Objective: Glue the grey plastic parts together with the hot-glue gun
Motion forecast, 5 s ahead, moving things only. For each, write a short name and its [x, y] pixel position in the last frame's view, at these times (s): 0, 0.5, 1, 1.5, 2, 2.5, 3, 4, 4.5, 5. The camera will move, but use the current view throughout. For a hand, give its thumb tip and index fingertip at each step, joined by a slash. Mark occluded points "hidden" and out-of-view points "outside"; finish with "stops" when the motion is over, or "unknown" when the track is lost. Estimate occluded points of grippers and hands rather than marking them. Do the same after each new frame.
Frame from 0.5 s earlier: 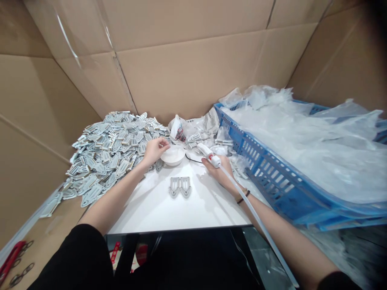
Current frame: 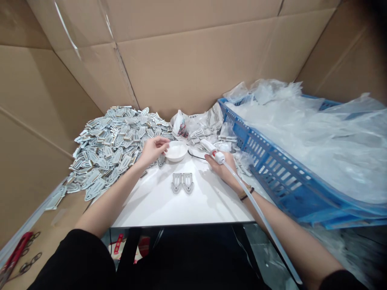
white hot-glue gun: [213, 151] [213, 151] [214, 152] [213, 152] [213, 152] [213, 152] [213, 152] [200, 168] stops
grey pointed plastic part: [177, 182] [177, 182] [178, 187] [180, 189] [180, 191] [179, 191] [182, 183] [174, 165] stops
left hand: [170, 147]/[171, 145] [177, 175]/[177, 175] [181, 189]/[181, 178] [177, 187]/[177, 181] [177, 189]/[182, 184] [177, 194]/[183, 186] [178, 184]/[178, 181] [182, 164]/[178, 159] stops
right hand: [206, 155]/[215, 165] [206, 154]/[213, 165] [206, 156]/[215, 165] [206, 156]/[213, 165] [205, 156]/[213, 165] [205, 156]/[214, 165] [206, 156]/[214, 165] [193, 173]/[204, 180] stops

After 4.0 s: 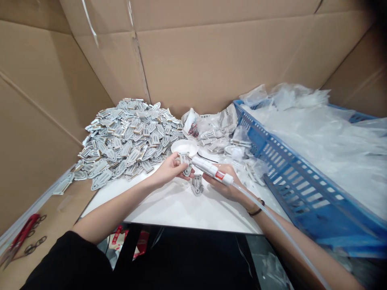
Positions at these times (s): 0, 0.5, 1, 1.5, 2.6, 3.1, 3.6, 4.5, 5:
white hot-glue gun: [211, 170] [212, 169] [211, 169] [211, 169] [214, 170] [210, 171] [210, 171] [215, 170] [224, 164]
grey pointed plastic part: [185, 164] [186, 165] [186, 165] [186, 165] [181, 159] [184, 161] [185, 162] [186, 162] [166, 143]
left hand: [194, 164]/[189, 159] [194, 166]/[190, 160] [193, 165]/[190, 161] [193, 165]/[190, 160] [187, 158]/[181, 157] [189, 163]/[182, 160] [190, 164]/[181, 161] [189, 164]/[182, 161] [167, 145]/[167, 142]
right hand: [204, 175]/[214, 183] [206, 175]/[217, 183] [205, 174]/[216, 183] [206, 174]/[215, 182] [206, 175]/[218, 183] [205, 178]/[214, 183] [204, 178]/[215, 184] [207, 174]/[221, 183] [213, 167]/[223, 177]

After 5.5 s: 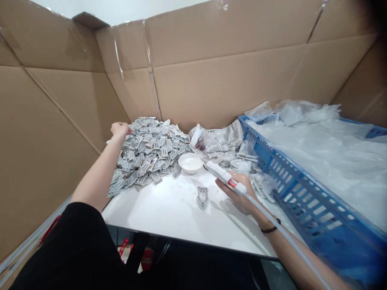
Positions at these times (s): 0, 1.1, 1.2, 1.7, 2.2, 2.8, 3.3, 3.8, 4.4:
white hot-glue gun: [224, 177] [228, 171] stops
grey pointed plastic part: [203, 197] [203, 197] [203, 197] [203, 197] [203, 197] [205, 198] [202, 199] [198, 179] [195, 175]
left hand: [135, 118]/[137, 124] [190, 161]/[192, 159] [196, 168]/[196, 164] [202, 192]/[199, 183] [201, 191]/[206, 189] [199, 199]/[206, 198] [201, 204]/[203, 200] [203, 178]/[201, 181] [199, 175]/[197, 177]
right hand: [218, 180]/[232, 190] [222, 174]/[234, 184] stops

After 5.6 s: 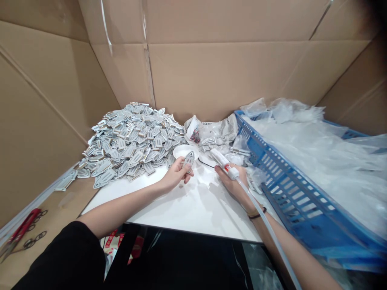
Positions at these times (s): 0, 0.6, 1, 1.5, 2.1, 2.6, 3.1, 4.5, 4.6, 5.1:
white hot-glue gun: [224, 164] [225, 163] [224, 164] [214, 174] [210, 175] [211, 175] stops
grey pointed plastic part: [189, 161] [188, 169] [186, 170] [185, 170] [188, 171] [188, 170] [187, 169] [189, 165] stops
right hand: [216, 166]/[227, 177] [216, 165]/[227, 176] [216, 165]/[227, 176] [207, 177]/[218, 185] [205, 180]/[216, 187] [207, 180]/[217, 188] [207, 179]/[216, 186] [208, 180]/[215, 187] [207, 180]/[217, 187] [208, 180]/[219, 188]

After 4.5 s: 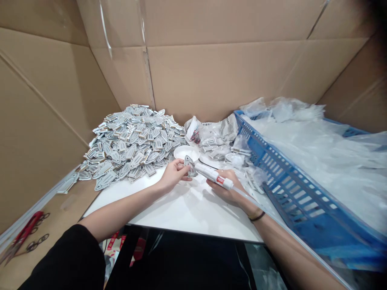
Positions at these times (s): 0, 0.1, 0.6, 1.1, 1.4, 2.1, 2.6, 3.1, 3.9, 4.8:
white hot-glue gun: [213, 176] [213, 176] [214, 176] [217, 174] [219, 174] [219, 171] [229, 162] [250, 155] [245, 155] [240, 156]
clear plastic bag: hidden hidden hidden hidden hidden hidden hidden [218, 154] [206, 174] [199, 178]
right hand: [208, 180]/[216, 187] [208, 180]/[218, 187] [209, 180]/[220, 188] [210, 178]/[224, 186] [210, 178]/[223, 185] [212, 175]/[222, 185] [220, 164]/[230, 175] [240, 155]/[238, 163] [235, 155]/[235, 164] [232, 157]/[234, 166]

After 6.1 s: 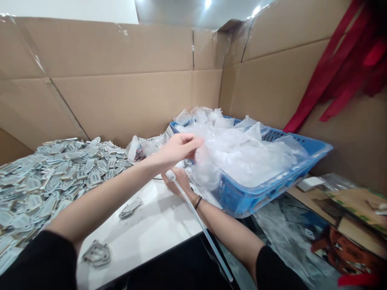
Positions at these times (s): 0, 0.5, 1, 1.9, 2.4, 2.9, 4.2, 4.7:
clear plastic bag: [204, 168] [307, 156] hidden hidden hidden hidden hidden hidden
grey pointed plastic part: [97, 254] [97, 254] [100, 255] [144, 213] [142, 213] stops
grey pointed plastic part: [130, 209] [130, 209] [130, 209] [138, 202] [137, 201] [136, 204] [136, 204] [140, 203]
left hand: [210, 139]/[198, 151] [200, 146]/[203, 138] [101, 261]/[118, 232] [144, 206]/[146, 197] [139, 208]/[135, 209] [132, 188]/[136, 190] [135, 195]/[140, 195] [142, 198]/[144, 199]
right hand: [168, 169]/[168, 177] [164, 172]/[166, 177] [164, 174]/[171, 181] [164, 175]/[171, 181] stops

